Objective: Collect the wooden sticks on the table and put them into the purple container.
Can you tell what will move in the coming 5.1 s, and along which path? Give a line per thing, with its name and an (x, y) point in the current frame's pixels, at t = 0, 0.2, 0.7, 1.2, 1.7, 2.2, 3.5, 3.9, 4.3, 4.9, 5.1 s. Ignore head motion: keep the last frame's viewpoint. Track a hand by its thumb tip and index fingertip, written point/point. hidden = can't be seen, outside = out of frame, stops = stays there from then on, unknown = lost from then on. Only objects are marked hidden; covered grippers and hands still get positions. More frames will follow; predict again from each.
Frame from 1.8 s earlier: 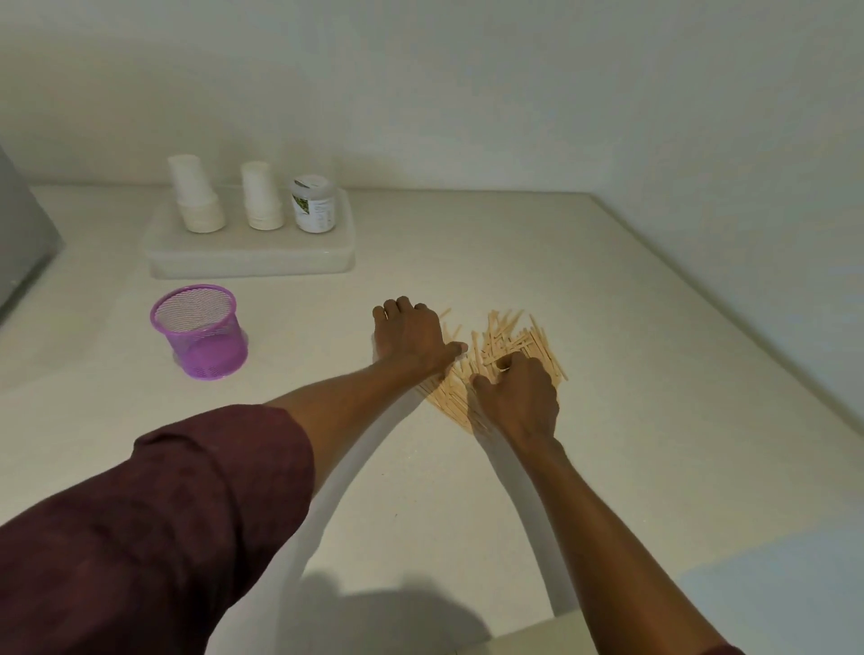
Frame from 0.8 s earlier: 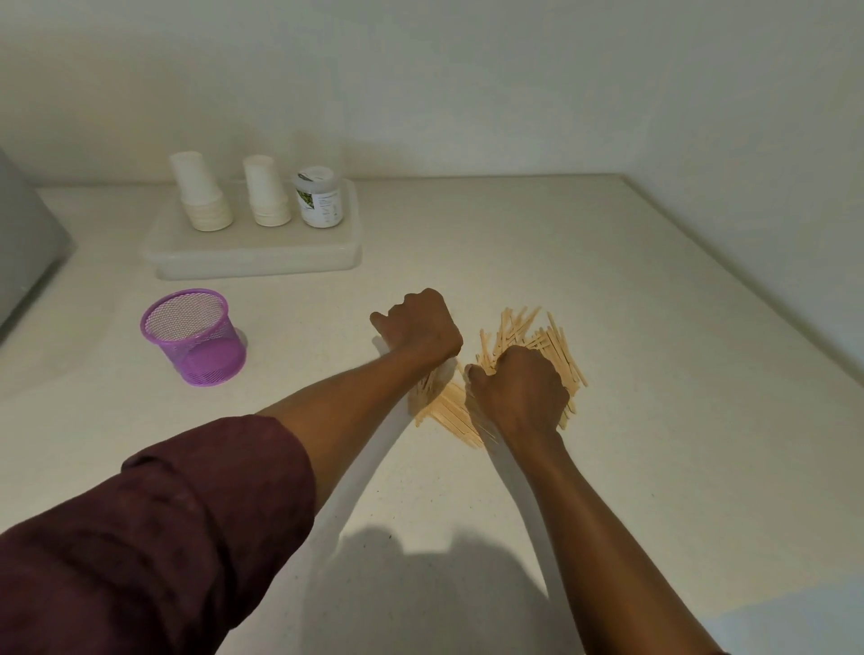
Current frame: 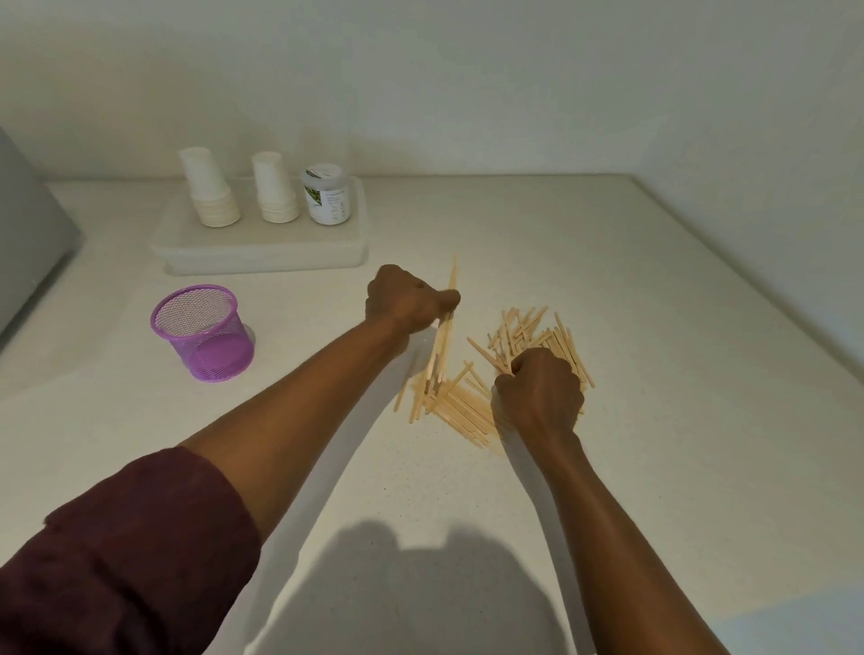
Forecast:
bunch of wooden sticks: (445, 324) (402, 272) (200, 239) (133, 254) (162, 291) (180, 321) hidden hidden hidden hidden hidden
bunch of wooden sticks: (509, 361) (510, 354) (509, 360) (503, 388) (479, 358) (350, 296) (182, 313) hidden hidden hidden hidden
left hand: (455, 303)/(436, 307) (403, 270)/(400, 273) (196, 218)/(191, 219) (151, 254)/(143, 251) (176, 309)/(166, 308) (123, 308)/(101, 316) (239, 411)/(190, 410) (235, 416)/(182, 415) (325, 409)/(294, 409) (465, 382)/(418, 362) (435, 373)/(430, 363)
right hand: (517, 389)/(520, 396) (516, 388)/(520, 399) (506, 365)/(508, 376) (503, 392)/(502, 386) (477, 359)/(471, 353) (353, 300)/(341, 289) (184, 271)/(179, 270) (332, 318)/(323, 313) (463, 388)/(467, 390) (442, 418)/(478, 406) (443, 415)/(470, 403)

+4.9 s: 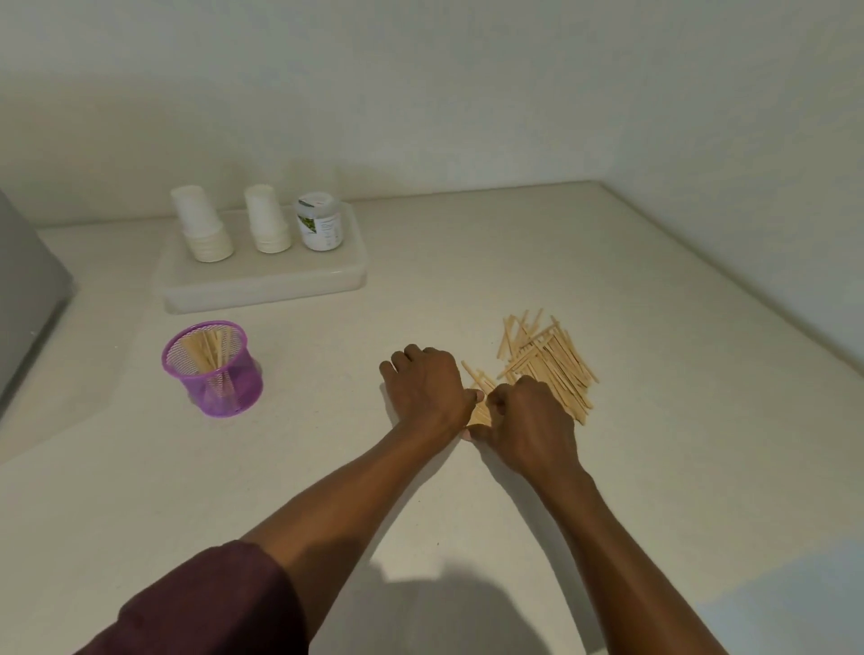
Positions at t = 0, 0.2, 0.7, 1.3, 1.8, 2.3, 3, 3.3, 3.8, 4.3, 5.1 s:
bunch of wooden sticks: (441, 386) (444, 383) (452, 377) (448, 385) (435, 404) (419, 374) (143, 301) (167, 335) hidden hidden hidden
bunch of wooden sticks: (482, 409) (481, 408) (477, 405) (479, 404) (479, 400) (494, 403) (374, 367) (317, 319) (204, 283) (186, 305) hidden
left hand: (481, 389)/(433, 376) (450, 384)/(445, 375) (444, 385)/(423, 366) (445, 409)/(425, 372) (440, 403)/(433, 375) (420, 387)/(396, 389) (154, 302)/(151, 313) (180, 350)/(173, 357) (186, 400)/(131, 416) (244, 434)/(158, 442) (256, 451)/(185, 460)
right hand: (463, 427)/(495, 412) (464, 423)/(487, 410) (488, 412)/(488, 411) (478, 419)/(503, 420) (491, 407)/(498, 403) (501, 409)/(501, 418) (377, 354)/(377, 359) (321, 310)/(325, 314) (208, 279)/(215, 284) (191, 302)/(200, 303) (371, 369)/(361, 366)

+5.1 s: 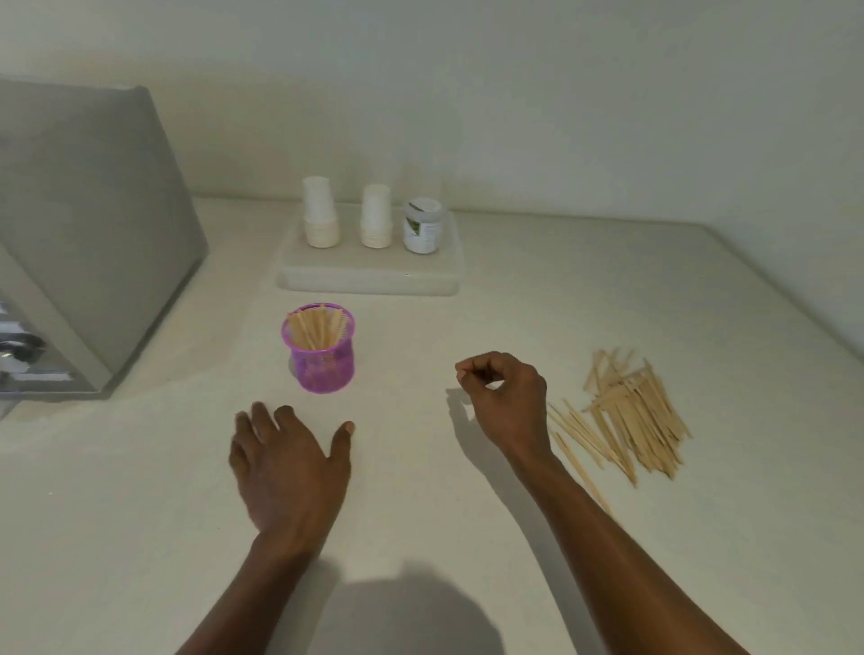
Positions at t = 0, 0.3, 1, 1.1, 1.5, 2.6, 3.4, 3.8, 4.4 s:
bunch of wooden sticks: (581, 435) (581, 435) (608, 453) (607, 453) (610, 469) (618, 471) (448, 324) (293, 273) (292, 314)
bunch of wooden sticks: (635, 419) (635, 419) (642, 411) (639, 411) (636, 416) (663, 428) (572, 396) (438, 324) (332, 267)
left hand: (348, 431)/(286, 425) (500, 470)/(479, 439) (595, 469)/(614, 422) (593, 466)/(601, 434) (594, 463)/(590, 455) (582, 449)/(570, 454) (445, 328)/(444, 330) (287, 264)/(289, 268) (300, 314)/(288, 318)
right hand: (469, 378)/(461, 372) (577, 409)/(570, 406) (610, 428)/(645, 433) (606, 426)/(644, 433) (603, 424)/(640, 423) (645, 438)/(664, 437) (567, 389)/(568, 387) (433, 319)/(436, 321) (332, 266)/(339, 269)

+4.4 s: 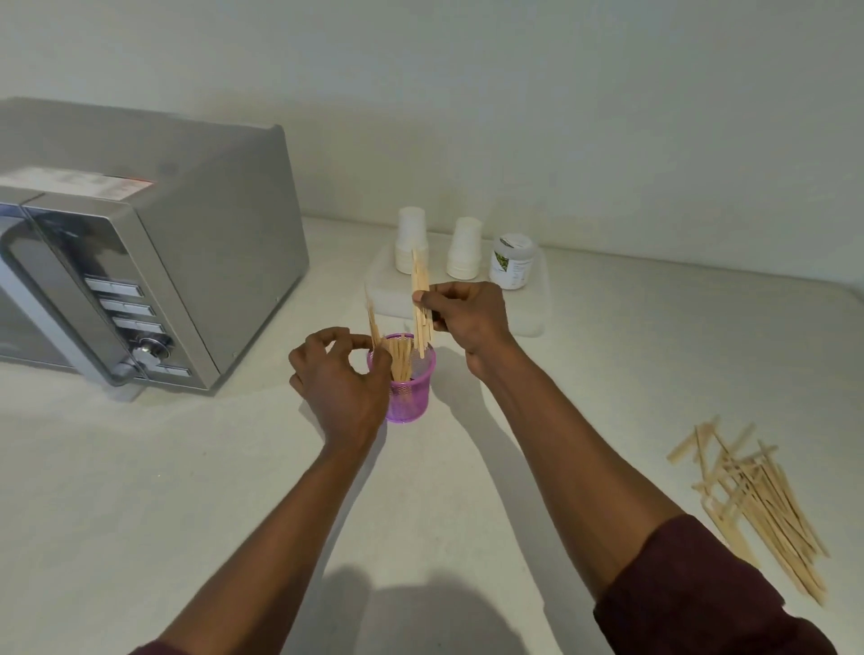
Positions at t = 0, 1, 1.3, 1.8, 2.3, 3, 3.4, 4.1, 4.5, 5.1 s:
bunch of wooden sticks: (421, 303) (409, 359) hidden hidden hidden hidden hidden hidden hidden hidden
bunch of wooden sticks: hidden (686, 440) (686, 440) (686, 440) (686, 440) (686, 440) (686, 440) (697, 437) (692, 439) (712, 439)
bunch of wooden sticks: hidden hidden hidden (754, 499) (770, 519) (751, 514) (765, 537) (830, 596) (824, 592) (796, 573)
left hand: (384, 344)/(373, 346) (362, 347)/(356, 366) (440, 366)/(431, 383) (685, 572)/(613, 507) (665, 551)/(670, 548) (684, 550)/(667, 537) (686, 545)/(670, 541) (734, 514)/(685, 475) (681, 484)/(672, 472) (700, 490)/(701, 484)
right hand: (420, 300)/(425, 303) (451, 332)/(443, 320) (527, 385)/(519, 376) (728, 505)/(753, 499) (717, 544)/(783, 551) (737, 537)/(768, 542) (768, 549)/(772, 541) (819, 590)/(841, 594) (806, 588)/(827, 591) (785, 578)/(797, 579)

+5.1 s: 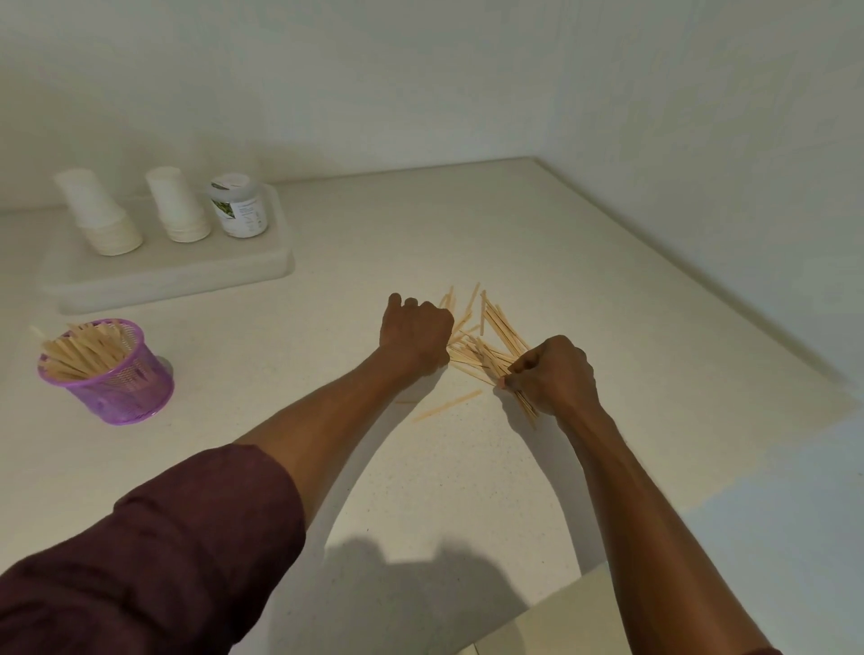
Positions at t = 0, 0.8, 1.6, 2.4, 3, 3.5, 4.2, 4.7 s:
bunch of wooden sticks: (444, 305) (247, 262) (84, 346) hidden hidden hidden hidden hidden
bunch of wooden sticks: (508, 375) (386, 334) (74, 279) hidden hidden hidden hidden hidden
bunch of wooden sticks: hidden hidden (439, 368) (439, 368) (439, 355) (462, 355) (460, 350) (465, 348)
left hand: (439, 348)/(430, 343) (237, 289)/(229, 293) (63, 363)/(56, 367) (87, 339)/(68, 347) (417, 430)/(369, 396) (406, 411)/(403, 408) (356, 402)/(370, 415) (402, 401)/(391, 390)
right hand: (502, 382)/(510, 379) (380, 338)/(388, 336) (74, 295)/(89, 281) (148, 321)/(147, 313) (437, 350)/(458, 338) (457, 370)/(487, 357) (475, 357)/(473, 356) (474, 357)/(474, 355)

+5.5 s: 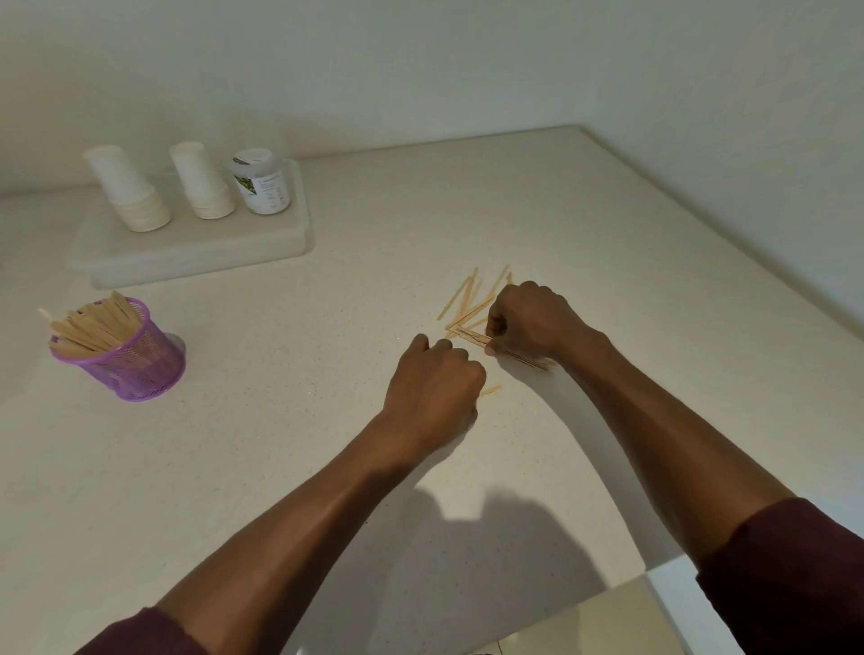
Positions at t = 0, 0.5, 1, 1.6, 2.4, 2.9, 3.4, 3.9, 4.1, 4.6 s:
bunch of wooden sticks: (485, 392) (484, 385) (383, 334) outside (65, 337) (71, 336) hidden hidden hidden hidden
bunch of wooden sticks: (497, 347) (480, 340) (465, 337) (270, 345) outside outside hidden hidden hidden hidden
thin wooden sticks: hidden hidden hidden hidden hidden (393, 389) (382, 384) (372, 378) (379, 384) (447, 406)
left hand: (465, 383)/(451, 391) (432, 382)/(436, 397) (376, 350)/(365, 355) outside (73, 324)/(57, 327) (33, 331)/(29, 334) (134, 298)/(116, 270) (183, 277)/(144, 259) (273, 289)/(255, 291) (439, 314)/(417, 330)
right hand: (487, 350)/(494, 335) (485, 344)/(504, 330) (482, 346)/(497, 341) (314, 329)/(315, 330) (55, 240)/(67, 235) (116, 289)/(117, 277) (326, 336)/(322, 330) (397, 385)/(406, 378) (417, 385)/(411, 388) (480, 412)/(490, 422)

